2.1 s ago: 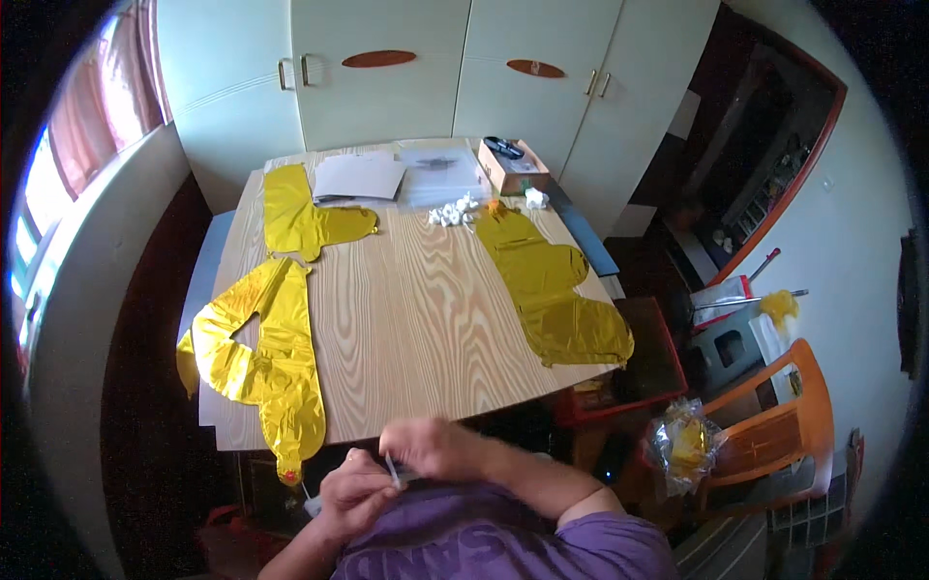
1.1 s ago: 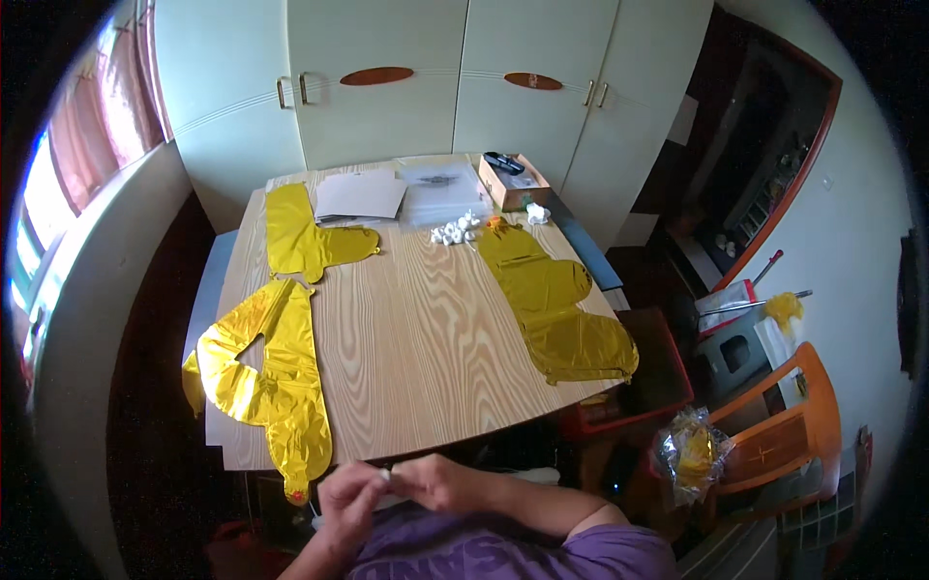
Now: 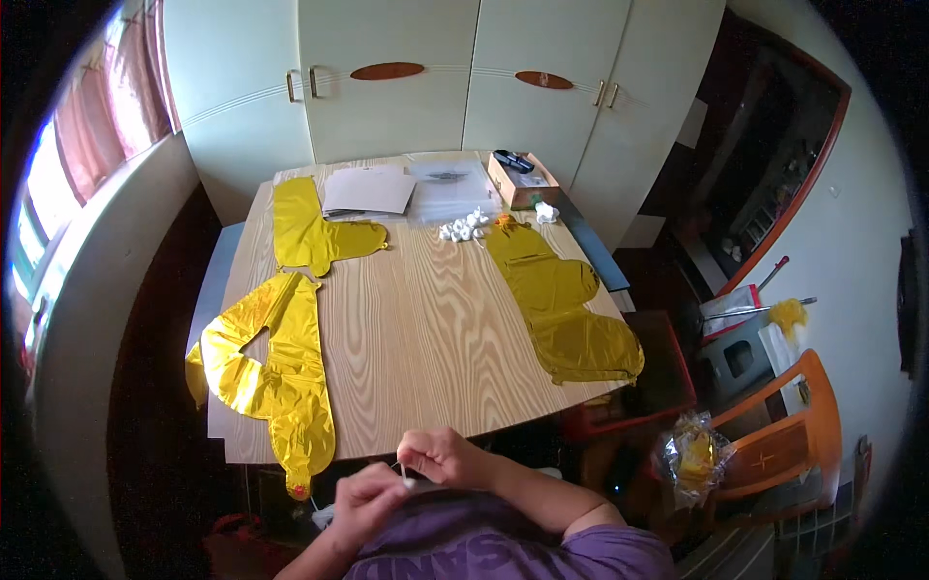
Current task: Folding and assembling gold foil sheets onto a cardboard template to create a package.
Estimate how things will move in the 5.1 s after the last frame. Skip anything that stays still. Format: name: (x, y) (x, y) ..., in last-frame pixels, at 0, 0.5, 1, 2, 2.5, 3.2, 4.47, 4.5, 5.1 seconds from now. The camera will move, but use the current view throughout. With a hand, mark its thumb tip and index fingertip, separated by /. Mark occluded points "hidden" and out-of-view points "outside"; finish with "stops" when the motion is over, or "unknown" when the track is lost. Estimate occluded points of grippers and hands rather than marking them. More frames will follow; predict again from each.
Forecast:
small white ribbon bundle: (408, 481) (365, 445) (412, 478) (401, 470) (401, 462) (413, 462) (410, 451) stops
left hand: (402, 487)/(404, 486) (367, 449)/(367, 457) (405, 481)/(406, 482) (400, 477)/(403, 474) (395, 466)/(402, 464) (406, 469)/(410, 468) (401, 461)/(409, 457) (404, 463)/(411, 458) (405, 456)/(415, 448)
right hand: (401, 463)/(412, 467) (400, 498)/(408, 500) (400, 461)/(405, 461) (400, 459)/(405, 459) (398, 469)/(405, 469) (404, 450)/(407, 449) (414, 463)/(425, 457) stops

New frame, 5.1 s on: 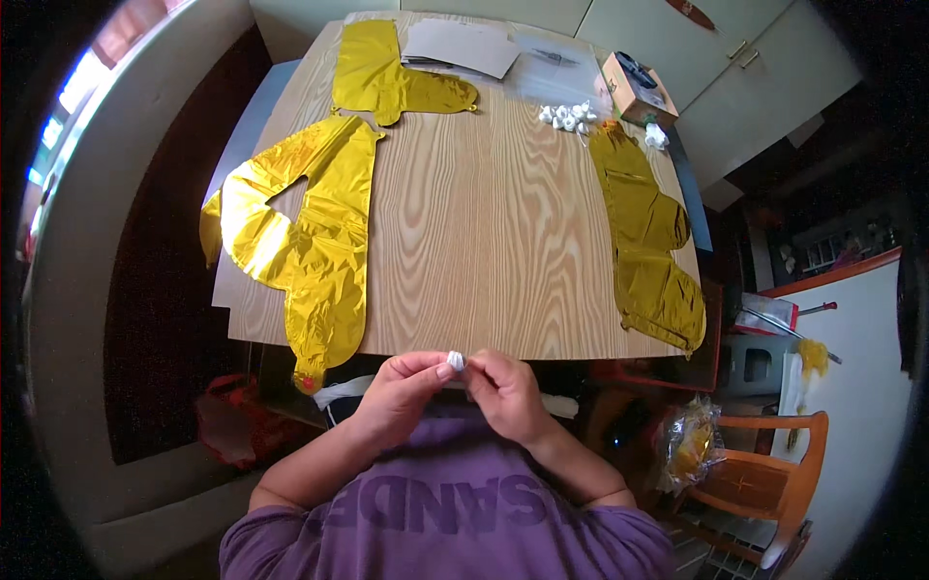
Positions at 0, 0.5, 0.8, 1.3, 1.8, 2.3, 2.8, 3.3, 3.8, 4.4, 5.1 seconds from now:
small white ribbon bundle: (454, 361) (473, 371) (480, 392) (498, 346) (566, 146) hidden hidden hidden hidden hidden hidden
gold foil letter A balloon: (319, 241) (319, 241) (319, 241) (319, 241) (319, 241) (319, 241) (320, 239) (317, 239) (315, 241) (313, 240) (307, 204)
left hand: (446, 372)/(459, 364) (463, 396)/(472, 380) (457, 407)/(474, 394) (479, 348)/(502, 343) (443, 317)/(461, 307) (372, 346)/(369, 324) (322, 321)/(311, 312) (322, 389)/(328, 359) (309, 361)/(303, 355) (300, 335)/(292, 330) (266, 218)/(267, 223)
right hand: (459, 376)/(461, 374) (478, 374)/(495, 360) (488, 406)/(479, 384) (504, 343)/(507, 335) (566, 139)/(572, 144) (577, 162)/(586, 145) (366, 341)/(365, 326) (368, 358)/(350, 329) (363, 346)/(348, 324) (349, 343)/(336, 316) (338, 361)/(340, 304)

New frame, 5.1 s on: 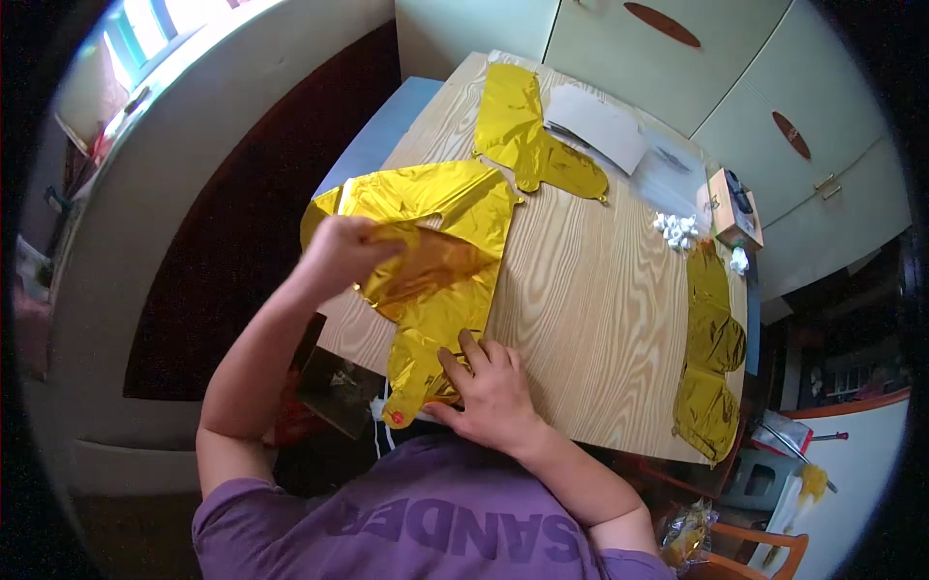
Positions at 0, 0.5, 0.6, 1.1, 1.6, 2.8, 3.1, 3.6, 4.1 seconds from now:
gold foil letter A balloon: (428, 239) (426, 208) (417, 208) (405, 189) (298, 210) (583, 324) (563, 291) (610, 322) (605, 286)
left hand: (398, 246)/(394, 249) (451, 282)/(465, 209) (446, 275)/(451, 234) (381, 172)/(377, 173) (243, 185)/(247, 190) (527, 251)/(520, 230) (479, 305)/(461, 239) (542, 330)/(565, 294) (655, 325)/(666, 307)
right hand: (430, 404)/(448, 353) (465, 302)/(474, 272) (456, 310)/(466, 268) (460, 301)/(477, 236) (466, 285)/(485, 238) (662, 316)/(644, 298) (626, 307)/(632, 298) (644, 359)/(652, 343) (694, 313)/(702, 320)

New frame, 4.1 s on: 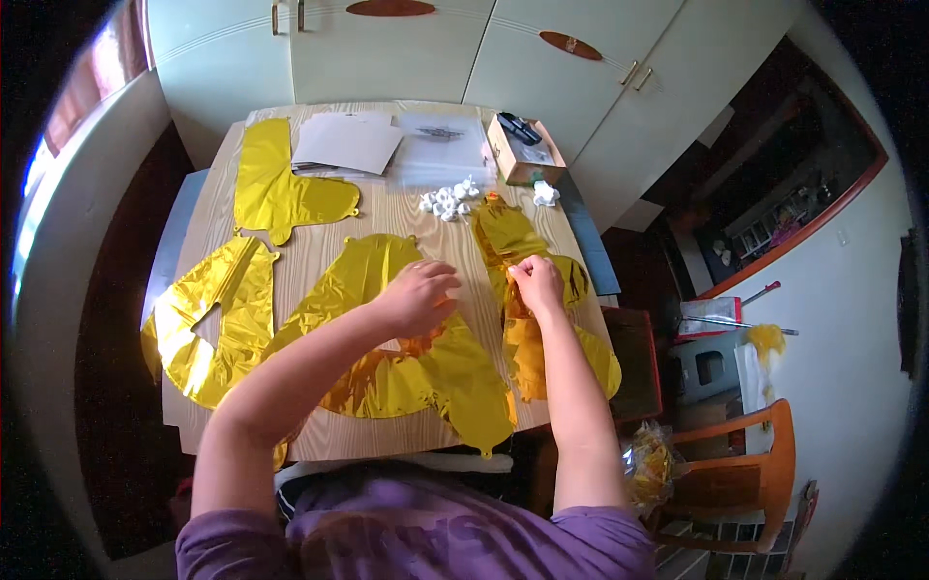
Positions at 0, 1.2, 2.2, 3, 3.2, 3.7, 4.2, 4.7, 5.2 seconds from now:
gold foil letter E balloon: (549, 307) (546, 296) (559, 306) (743, 437) (765, 425) (591, 381) (378, 352) (381, 340) (372, 336)
left hand: (451, 306)/(457, 283) (524, 278)/(513, 279) (513, 266)/(513, 249) (500, 302)/(486, 250) (520, 311)/(503, 258) (495, 265)/(472, 232) (310, 319)/(313, 302) (306, 316)/(307, 292) (283, 246)/(286, 242)
right hand: (511, 268)/(524, 271) (530, 286)/(533, 281) (619, 286)/(608, 281) (789, 466)/(788, 447) (810, 451)/(812, 428) (597, 320)/(594, 295) (367, 294)/(373, 288) (407, 291)/(406, 265) (405, 285)/(405, 261)

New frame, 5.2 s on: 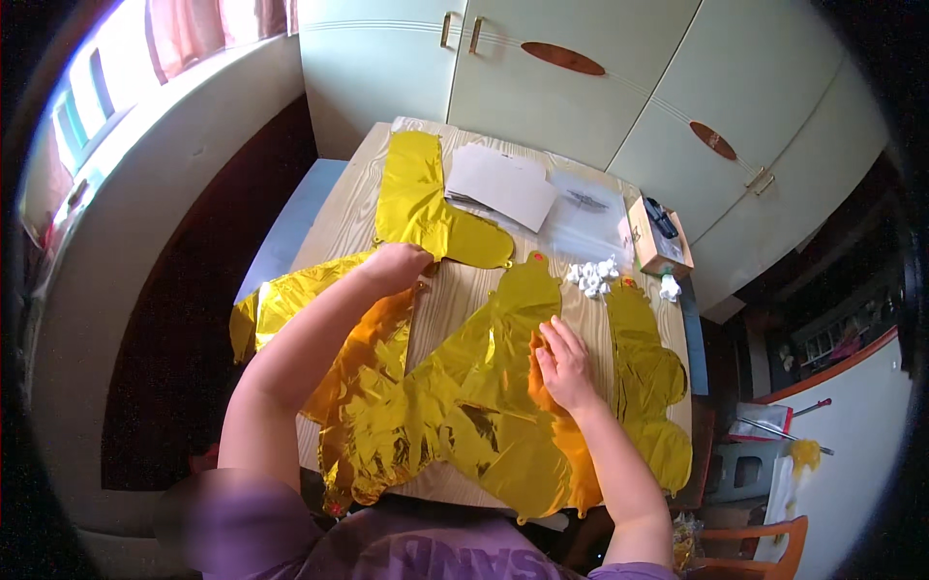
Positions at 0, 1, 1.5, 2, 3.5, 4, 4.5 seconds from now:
gold foil letter L balloon: (422, 217) (424, 217) (423, 217) (424, 211) (409, 181) (402, 196) (280, 111)
left hand: (419, 270)/(422, 267) (422, 285)/(430, 277) (424, 276)/(425, 272) (431, 256)/(416, 248) (369, 155)/(371, 167) (396, 191)/(392, 182) (229, 94)/(214, 100)
right hand: (540, 350)/(544, 326) (469, 268)/(473, 264) (466, 268)/(471, 263) (458, 266)/(454, 257) (464, 264)/(475, 245) (415, 266)/(422, 247) (424, 273)/(431, 250)

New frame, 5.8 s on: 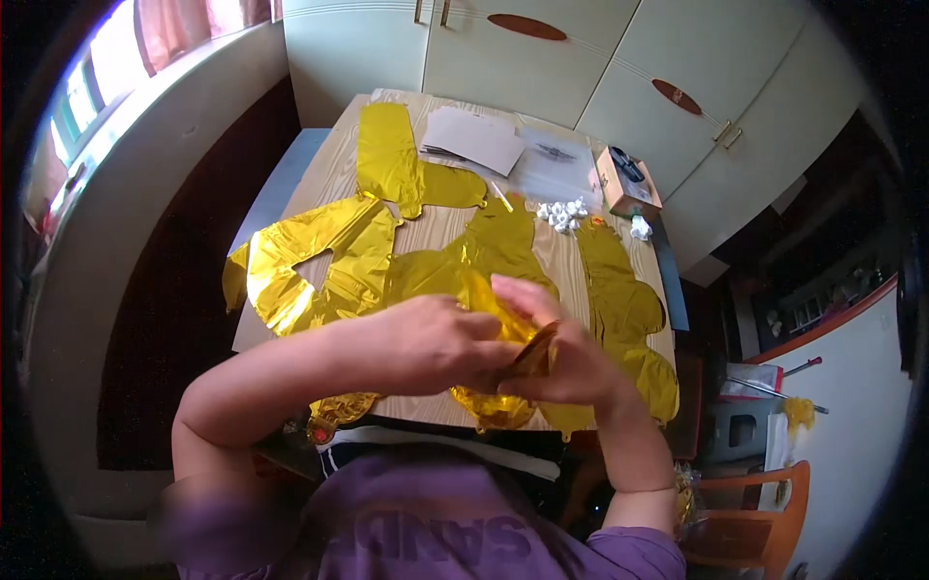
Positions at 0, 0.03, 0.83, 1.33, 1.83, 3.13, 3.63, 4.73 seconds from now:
gold foil letter L balloon: (501, 341) (510, 349) (595, 240) (538, 321) (582, 315) (505, 327) (509, 327) (508, 338)
left hand: (480, 379)/(506, 356) (483, 373)/(517, 349) (438, 351)/(453, 308) (449, 408)/(459, 372) (532, 393)/(544, 286) (458, 319)/(453, 272) (458, 319)/(466, 268) (457, 401)/(474, 360)
right hand: (496, 374)/(503, 315) (504, 367)/(511, 304) (680, 221)/(680, 208) (611, 330)/(616, 315) (632, 277)/(637, 266) (524, 428)/(522, 411) (528, 430)/(521, 411) (529, 436)/(528, 420)

